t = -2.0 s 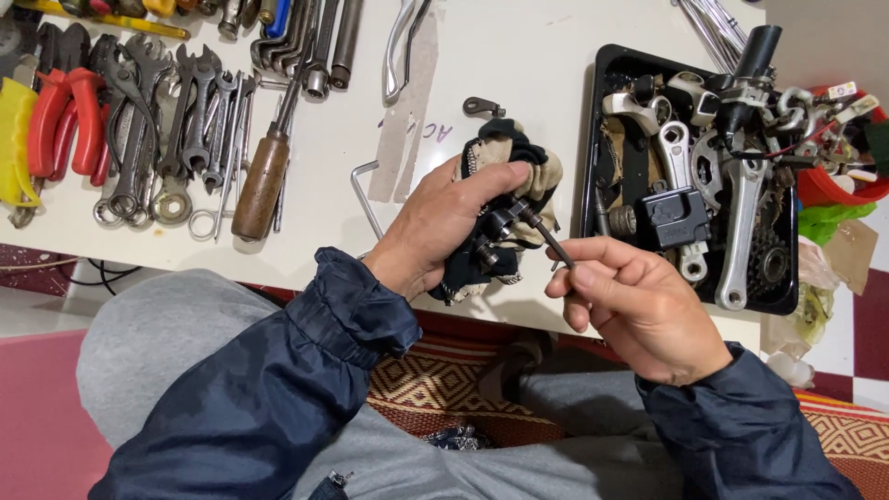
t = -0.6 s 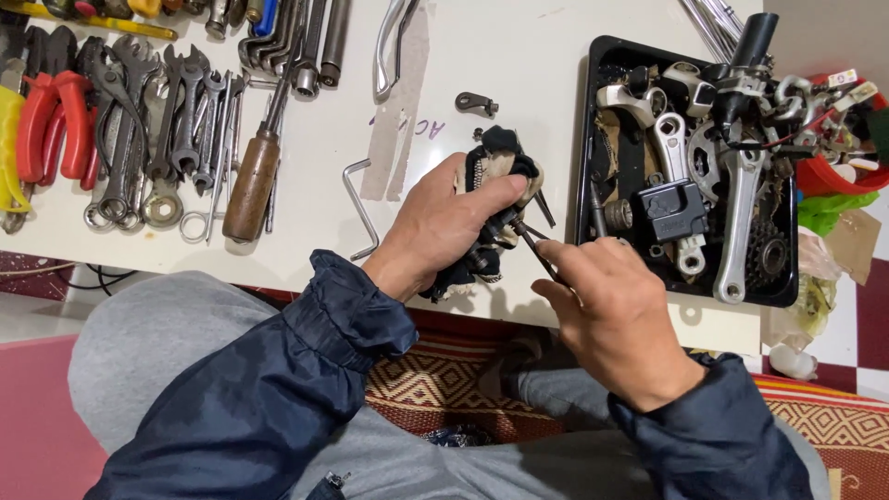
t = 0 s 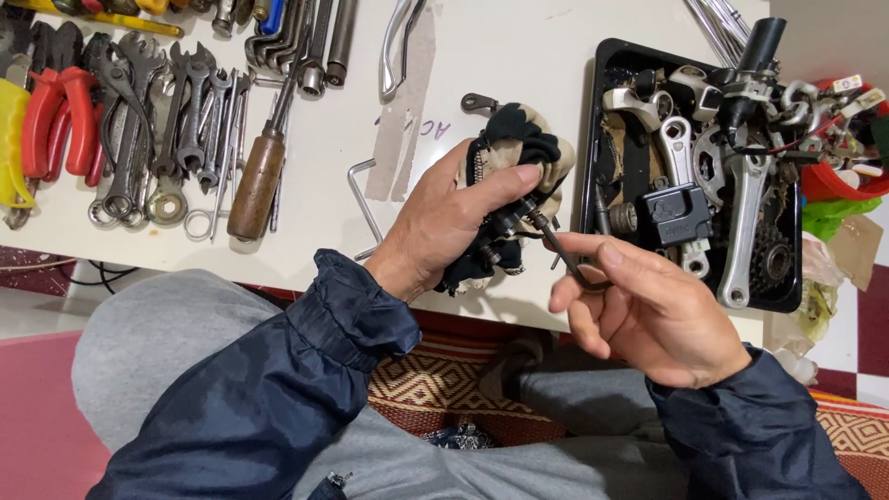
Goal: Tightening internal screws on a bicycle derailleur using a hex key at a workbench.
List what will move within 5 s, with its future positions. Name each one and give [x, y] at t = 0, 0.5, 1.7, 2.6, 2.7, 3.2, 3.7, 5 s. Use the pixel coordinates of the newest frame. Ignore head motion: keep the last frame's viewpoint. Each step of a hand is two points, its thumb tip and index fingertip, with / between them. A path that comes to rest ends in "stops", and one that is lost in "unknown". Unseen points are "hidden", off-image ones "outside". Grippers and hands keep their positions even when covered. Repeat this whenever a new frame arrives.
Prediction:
bicycle derailleur wrapped in a black and beige rag: [508, 197] [505, 191] [504, 193] [498, 202] [500, 202] [497, 204] [491, 206] [487, 191]
black hex key: [567, 257] [572, 252] [568, 244] [566, 233] [568, 234] [575, 236] [557, 235] [542, 260]
left hand: [536, 167]/[537, 154] [528, 162]/[537, 132] [527, 161]/[530, 149] [524, 163]/[515, 155] [524, 162]/[512, 151] [522, 165]/[519, 163] [514, 161]/[521, 161] [498, 138]/[515, 138]
right hand: [607, 251]/[553, 240] [624, 233]/[558, 231] [583, 261]/[565, 240] [585, 249]/[589, 229] [589, 249]/[588, 232] [591, 250]/[595, 237] [563, 270]/[568, 254] [566, 291]/[547, 255]

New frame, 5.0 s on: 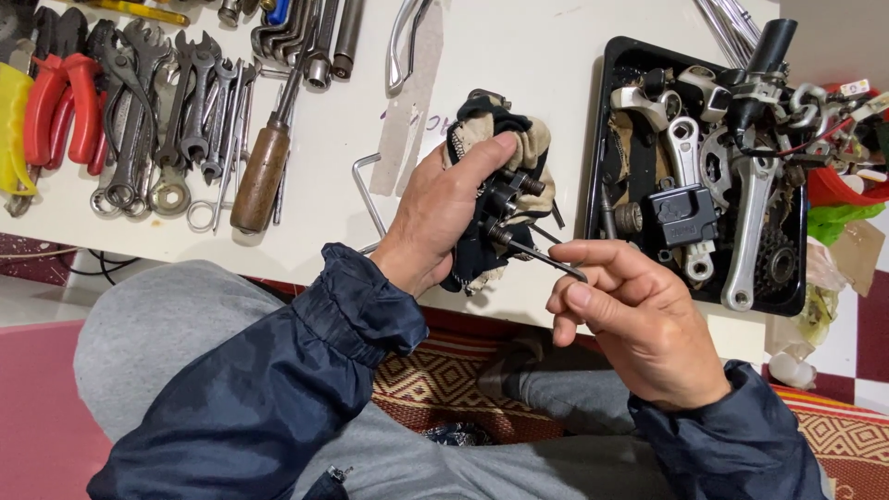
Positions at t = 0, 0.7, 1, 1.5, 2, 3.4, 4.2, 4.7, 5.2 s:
left hand: [509, 136]/[524, 136] [509, 134]/[520, 121] [509, 135]/[517, 117] [509, 136]/[502, 110] [504, 135]/[506, 104] [500, 132]/[514, 115] [515, 153]/[516, 133] [502, 146]/[506, 125] [507, 139]/[510, 111]
right hand: [573, 292]/[554, 255] [588, 270]/[566, 248] [587, 263]/[567, 246] [583, 270]/[565, 263] [578, 273]/[560, 262] [581, 273]/[560, 256] [567, 283]/[578, 241] [575, 284]/[580, 252] [563, 305]/[564, 258]

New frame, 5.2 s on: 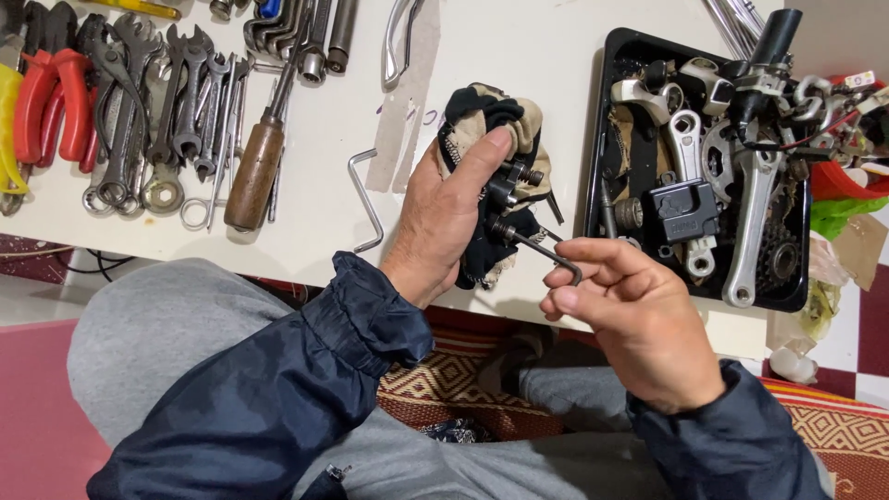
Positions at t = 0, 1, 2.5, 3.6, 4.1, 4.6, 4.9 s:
bicycle derailleur wrapped in a black and beige rag: [497, 181] [494, 179] [496, 183] [505, 195] stops
left hand: [505, 130]/[508, 102] [500, 131]/[509, 111] [504, 133]/[512, 119] [520, 150]/[516, 134] stops
right hand: [562, 300]/[563, 252] [576, 247]/[546, 284] [564, 277]/[559, 253] [569, 261]/[572, 271] [559, 282]/[553, 266] [586, 265]/[536, 253] [549, 292]/[561, 247]

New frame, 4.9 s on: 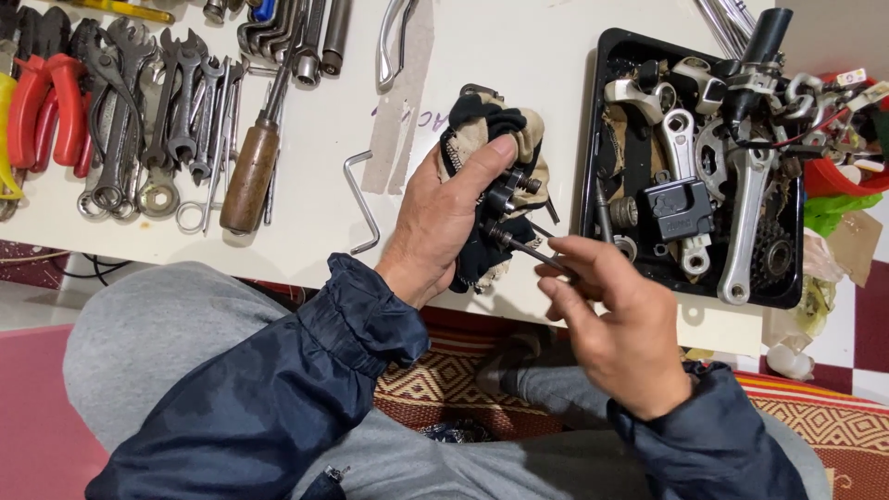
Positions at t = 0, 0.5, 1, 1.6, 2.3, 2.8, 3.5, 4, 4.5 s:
bicycle derailleur wrapped in a black and beige rag: [495, 187] [494, 189] [501, 193] [500, 194] [510, 198] [510, 191] [513, 191] [511, 191] [506, 205]
black hex key: [545, 258] [540, 258] [537, 269] [541, 260] [571, 234] [571, 231] [576, 235] [571, 245] [559, 255]
left hand: [508, 143]/[511, 126] [508, 143]/[508, 128] [516, 151]/[515, 135] [515, 150]/[513, 130] [527, 162]/[534, 142] [528, 158]/[536, 132] [530, 168]/[534, 141] [528, 164]/[536, 137] [530, 179]/[522, 168]
right hand: [542, 288]/[554, 244] [565, 268]/[542, 273] [553, 292]/[549, 287] [560, 270]/[565, 262] [588, 257]/[576, 256] [593, 249]/[573, 257] [603, 259]/[587, 243] [590, 280]/[582, 251] [561, 283]/[565, 252]

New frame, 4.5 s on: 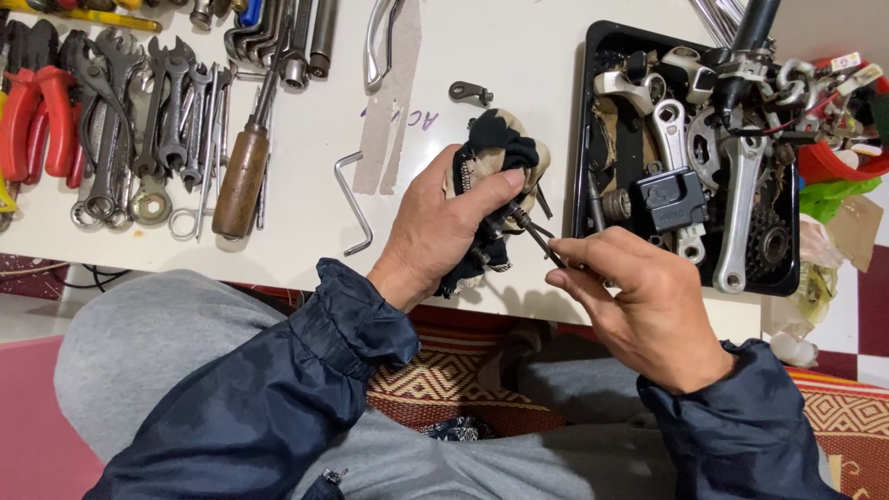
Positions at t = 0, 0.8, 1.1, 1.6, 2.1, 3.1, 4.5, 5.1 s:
black hex key: [549, 250] [546, 246] [562, 251] [564, 251] [563, 247] [549, 269] [553, 250] [559, 243]
left hand: [515, 174]/[508, 164] [519, 181]/[514, 169] [521, 172]/[520, 155] [517, 171]/[519, 157] [512, 161]/[521, 142] [531, 188]/[517, 169] [524, 175]/[523, 158] [527, 181]/[529, 163]
right hand: [552, 277]/[555, 246] [553, 264]/[549, 252] [590, 257]/[560, 248] [547, 275]/[565, 247] [595, 262]/[562, 239] [548, 293]/[541, 245] [559, 269]/[554, 259] [568, 257]/[564, 251]

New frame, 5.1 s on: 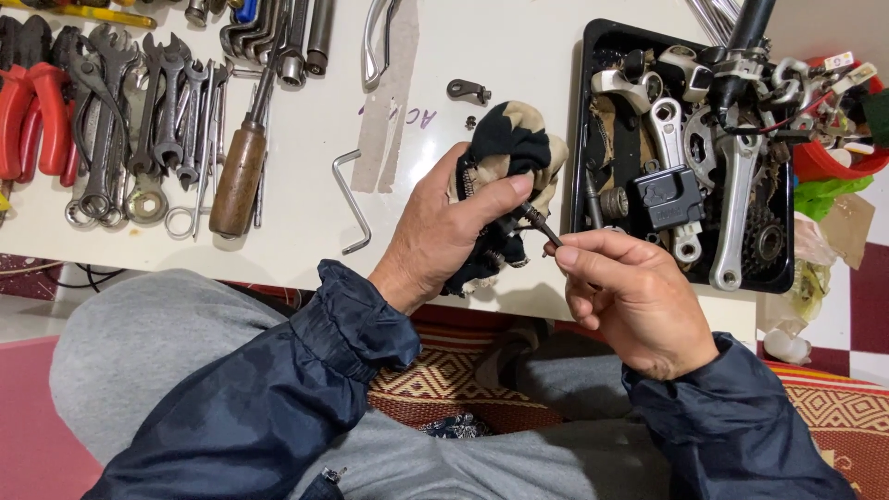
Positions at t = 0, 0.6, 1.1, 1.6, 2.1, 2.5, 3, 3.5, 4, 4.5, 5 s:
bicycle derailleur wrapped in a black and beige rag: [504, 194] [505, 193] [503, 202] [502, 218] [498, 218] [498, 229] [500, 222] [485, 205] [496, 203] [495, 189] [507, 178]
black hex key: [556, 240] [557, 237] [557, 236] [545, 245] [547, 247] [548, 267] [549, 245] [541, 233] [520, 271] stops
left hand: [524, 178]/[526, 160] [523, 180]/[523, 161] [522, 175]/[523, 163] [527, 182]/[528, 173] [521, 181]/[528, 178] [530, 200]/[527, 194] [537, 190]/[471, 166] [517, 206]/[498, 174] [519, 185]/[525, 152] [516, 177]/[503, 143] [529, 196]/[507, 157]
right hand: [565, 254]/[561, 248] [563, 252]/[565, 248] [566, 250]/[563, 243] [542, 255]/[546, 235] [548, 262]/[538, 245] [541, 289]/[539, 261] [559, 261]/[551, 244] [562, 255]/[553, 242] [520, 284]/[514, 265] [530, 272]/[519, 262] [537, 275]/[519, 265]

